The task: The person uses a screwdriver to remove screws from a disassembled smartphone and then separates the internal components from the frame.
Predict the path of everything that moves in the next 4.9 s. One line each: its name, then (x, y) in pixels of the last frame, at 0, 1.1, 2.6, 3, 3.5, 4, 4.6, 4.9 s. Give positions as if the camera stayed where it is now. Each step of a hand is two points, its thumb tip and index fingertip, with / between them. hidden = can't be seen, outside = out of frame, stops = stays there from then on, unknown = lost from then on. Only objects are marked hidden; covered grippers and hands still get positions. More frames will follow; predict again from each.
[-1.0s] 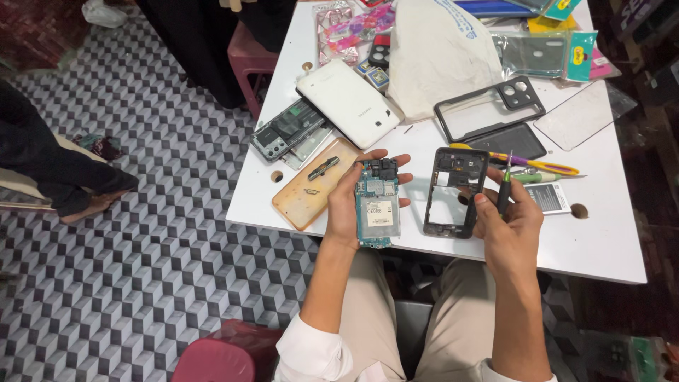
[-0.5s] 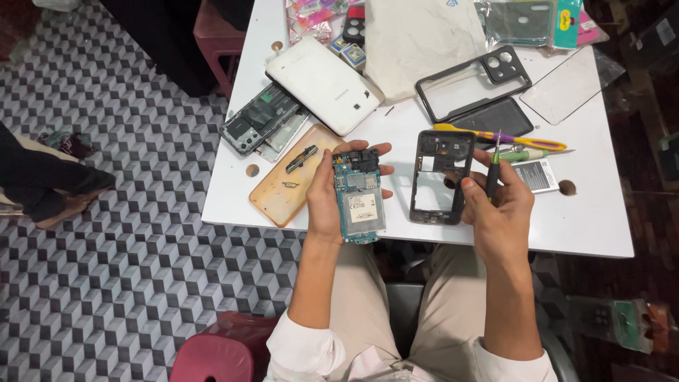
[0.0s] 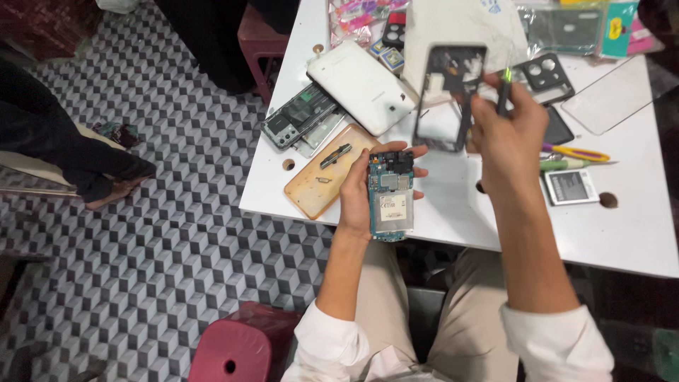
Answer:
black smartphone midframe: (450, 98) (421, 110) stops
green and black screwdriver: (505, 89) (566, 198) (489, 177) (489, 183) (485, 184) (478, 187) (458, 189) (456, 191)
left hand: (364, 151)/(404, 143) (362, 143)/(413, 142) (366, 142)/(424, 150) (373, 142)/(423, 149) (372, 143)/(424, 148) (405, 153)/(424, 151) (404, 152)/(423, 152) (411, 156)/(429, 158)
right hand: (474, 96)/(479, 76) (569, 193)/(527, 190) (474, 176)/(541, 158) (473, 183)/(553, 173) (467, 184)/(537, 169) (459, 187)/(518, 171) (442, 189)/(486, 180) (434, 191)/(477, 176)

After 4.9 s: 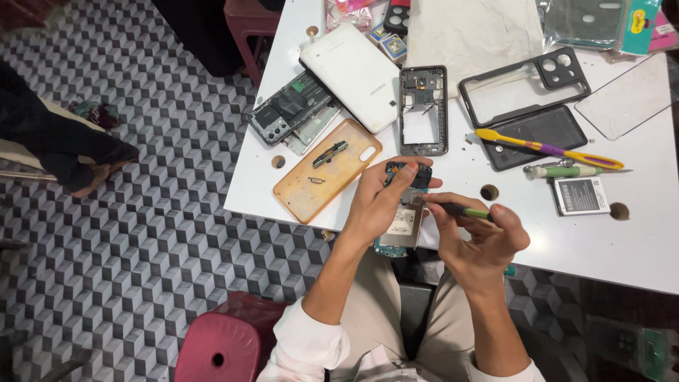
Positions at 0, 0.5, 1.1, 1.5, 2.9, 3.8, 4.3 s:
smartphone body with exposed blue circuit board: (402, 209) (400, 209) (400, 208) (399, 209) (398, 213) (399, 205) (397, 188)
green and black screwdriver: (462, 211) (463, 207) (471, 196) (470, 196) (491, 188) (497, 189) (470, 185)
left hand: (412, 164)/(430, 165) (409, 165)/(428, 166) (404, 162)/(423, 161) (404, 162)/(423, 162) (401, 165)/(422, 162) (396, 158)/(409, 171) (382, 143)/(399, 159)
right hand: (436, 207)/(488, 200) (442, 203)/(504, 194) (450, 203)/(511, 180) (447, 204)/(509, 177) (471, 194)/(551, 159) (479, 204)/(553, 152) (419, 191)/(466, 152)

